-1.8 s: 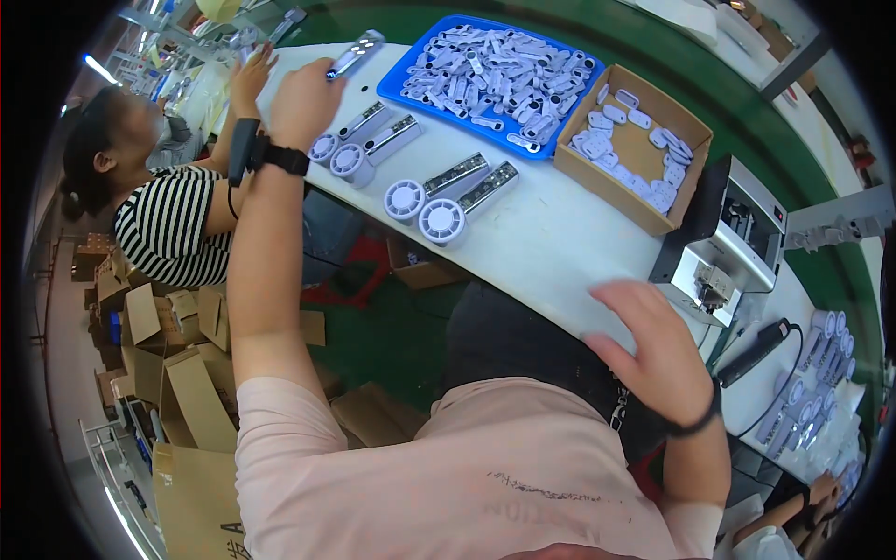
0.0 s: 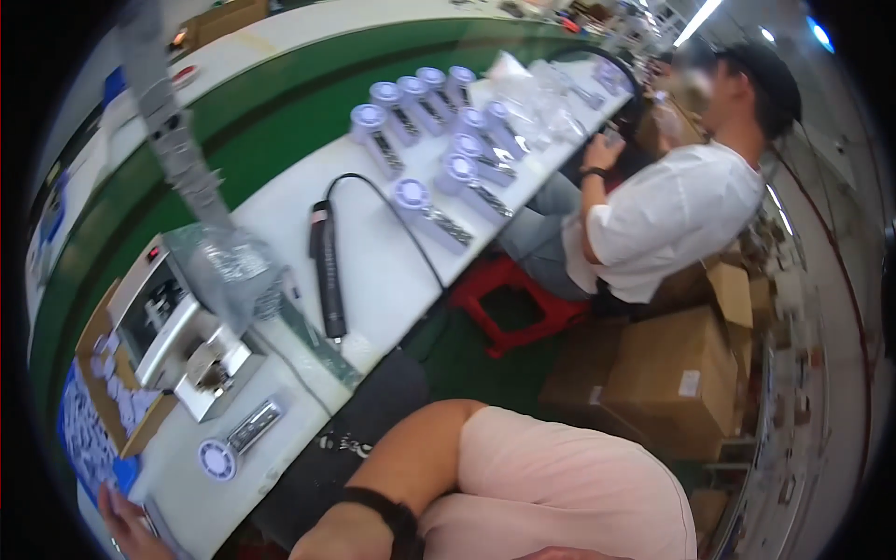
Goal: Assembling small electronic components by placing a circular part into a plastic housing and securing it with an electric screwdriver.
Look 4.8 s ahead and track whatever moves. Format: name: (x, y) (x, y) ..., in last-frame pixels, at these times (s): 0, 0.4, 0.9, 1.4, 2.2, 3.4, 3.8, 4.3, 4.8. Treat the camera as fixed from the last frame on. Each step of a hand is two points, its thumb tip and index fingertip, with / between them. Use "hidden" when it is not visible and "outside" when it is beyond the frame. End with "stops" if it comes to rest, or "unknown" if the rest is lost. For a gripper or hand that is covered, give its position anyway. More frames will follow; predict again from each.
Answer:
lavender handheld fan: (237, 441) (237, 441) (237, 441) (237, 441) (241, 417) (259, 411) (265, 426) (275, 436) (271, 431)
narrow lavender cover with black button: hidden (316, 467) (276, 452) (275, 480) (252, 413) (263, 413) hidden hidden hidden

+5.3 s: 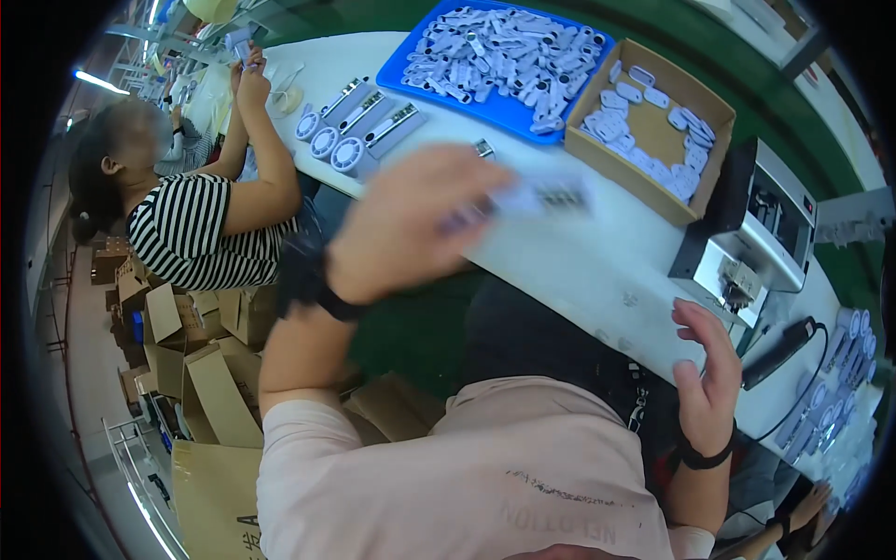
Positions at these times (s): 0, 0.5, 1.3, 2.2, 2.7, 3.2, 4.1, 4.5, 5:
lavender handheld fan: (511, 200) (391, 126) (402, 148) stops
lavender handheld fan: (469, 158) (428, 180) (662, 322) (671, 320) (657, 314) (660, 317) (649, 345) (642, 342) (665, 346)
narrow lavender cover with black button: hidden hidden hidden (685, 367) (663, 323) (664, 325) hidden hidden hidden
left hand: (485, 217)/(509, 180) (393, 152)/(393, 125) (444, 53)/(434, 44) (634, 359)/(663, 350) (643, 331)/(668, 309) (646, 328)/(668, 312) (637, 360)/(659, 331) (633, 354)/(658, 328) (649, 358)/(662, 333)
right hand: (665, 362)/(682, 308) (460, 191)/(441, 157) (659, 344)/(678, 313) (676, 379)/(689, 355) (673, 343)/(678, 320) (677, 350)/(695, 346) (653, 367)/(668, 331) (650, 367)/(661, 331) (664, 371)/(676, 332)

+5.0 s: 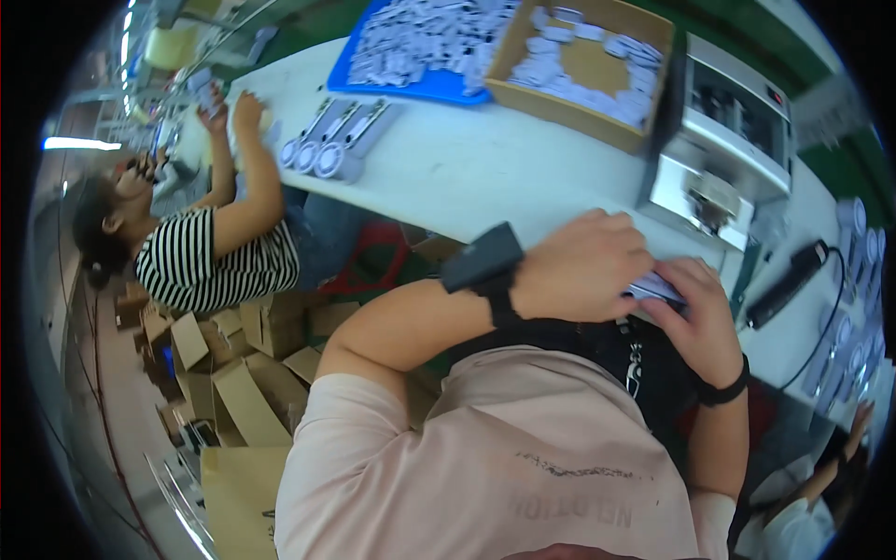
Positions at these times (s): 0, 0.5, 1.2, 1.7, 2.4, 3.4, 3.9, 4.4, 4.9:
lavender handheld fan: (647, 287) (428, 173) (394, 156) (373, 146) stops
lavender handheld fan: (828, 344) (828, 344) (828, 344) (828, 344) (828, 344) (829, 338) (696, 332) (625, 288) (634, 290)
narrow lavender cover with black button: hidden hidden hidden (626, 269) (802, 407) hidden hidden (639, 294) (638, 292)
left hand: (630, 302)/(639, 272) (429, 195)/(430, 167) (413, 42)/(410, 24) (601, 284)/(603, 273) (755, 346)/(769, 333) (642, 338)/(652, 324) (608, 319)/(629, 277) (612, 302)/(639, 268) (616, 299)/(635, 275)
right hand: (649, 315)/(656, 269) (632, 305)/(644, 260) (601, 298)/(610, 269) (616, 295)/(624, 259) (796, 403)/(806, 402) (824, 352)/(834, 345) (712, 371)/(731, 355) (650, 321)/(661, 296) (658, 319)/(663, 290)

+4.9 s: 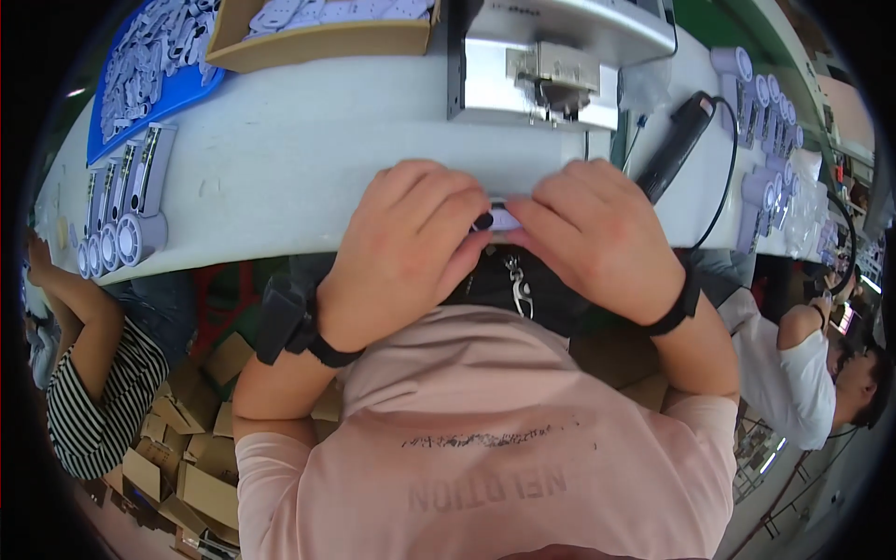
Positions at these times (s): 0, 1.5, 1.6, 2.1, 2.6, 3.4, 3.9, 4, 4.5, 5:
lavender handheld fan: (490, 218) (499, 244) (510, 241) (519, 223) (549, 220) (524, 197) (511, 185) (508, 181) (511, 182) (525, 197)
lavender plastic end cap: hidden hidden hidden hidden hidden hidden (425, 100) (463, 132) (455, 153) (504, 188)
left hand: (472, 237)/(484, 203) (475, 268)/(490, 216) (477, 264)/(495, 212) (490, 250)/(512, 205) (463, 186)/(473, 100) (275, 6)/outside (410, 134)/(416, 50) (451, 166)/(462, 96) (430, 202)/(452, 164) (495, 207)/(519, 165)
right hand: (534, 240)/(528, 208) (513, 260)/(509, 214) (516, 258)/(514, 212) (526, 253)/(526, 207) (542, 256)/(571, 192) (507, 234)/(514, 172) (503, 229)/(511, 162) (500, 227)/(507, 160) (497, 225)/(508, 157) (497, 226)/(513, 168)

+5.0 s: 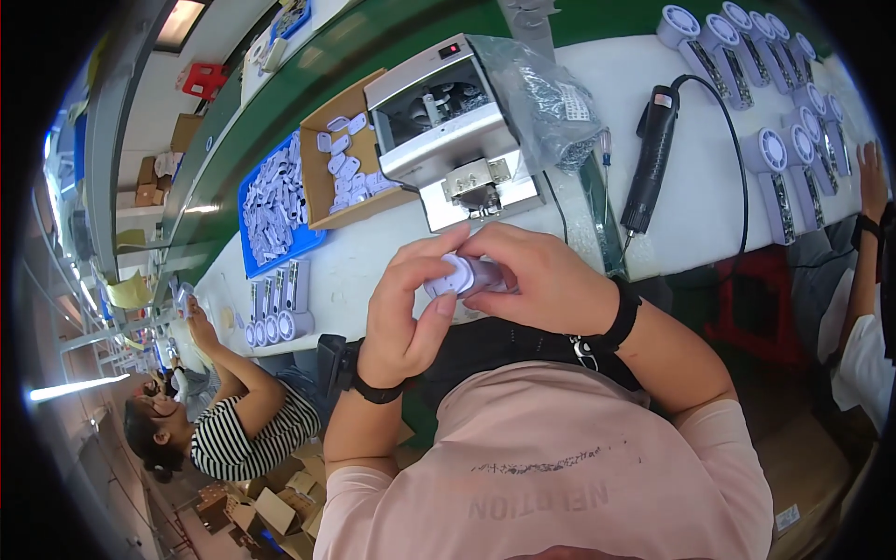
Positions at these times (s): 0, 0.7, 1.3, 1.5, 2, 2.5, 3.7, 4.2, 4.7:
lavender handheld fan: (476, 276) (491, 279) (444, 292) (440, 295) (447, 292) (448, 289) (461, 285) (459, 288) (451, 285)
lavender plastic end cap: (449, 276) (474, 287) (451, 288) (448, 292) (457, 284) (458, 279) (472, 278) (470, 277) (459, 272)
black electric screwdriver: (650, 158) (652, 154) (626, 187) (466, 181) (411, 187) (243, 316) (368, 232) (243, 323) (270, 323)
left hand: (454, 288)/(449, 260) (474, 301)/(467, 279) (467, 307)/(441, 288) (468, 305)/(442, 287) (474, 298)/(446, 262) (475, 296)/(448, 262) (483, 299)/(452, 259) (484, 298)/(452, 261) (474, 292)/(458, 269)
right hand: (478, 298)/(472, 259) (650, 152)/(670, 150) (588, 213)/(602, 146) (464, 197)/(474, 110) (430, 200)/(433, 110) (272, 300)/(212, 184) (415, 211)/(397, 115) (285, 319)/(236, 185) (289, 336)/(228, 182)

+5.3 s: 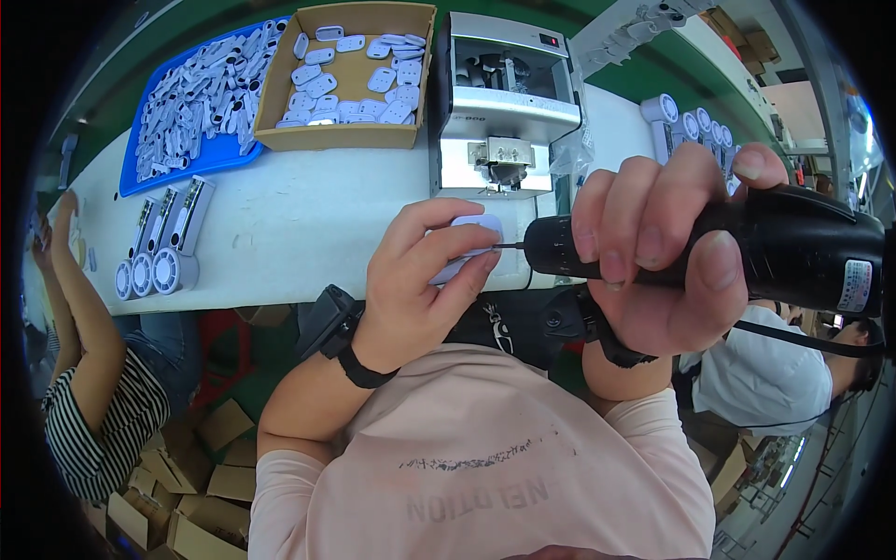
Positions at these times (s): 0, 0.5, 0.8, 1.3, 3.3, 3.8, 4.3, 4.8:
lavender handheld fan: hidden hidden hidden hidden (693, 240) (693, 240) (699, 222) (514, 249)
black electric screwdriver: (707, 246) (710, 243) (708, 242) (703, 236) hidden (697, 309) (743, 256) (603, 237)
right hand: (734, 270)/(758, 134) (742, 262)/(759, 131) (744, 258)/(755, 130) (733, 244)/(747, 97) unknown

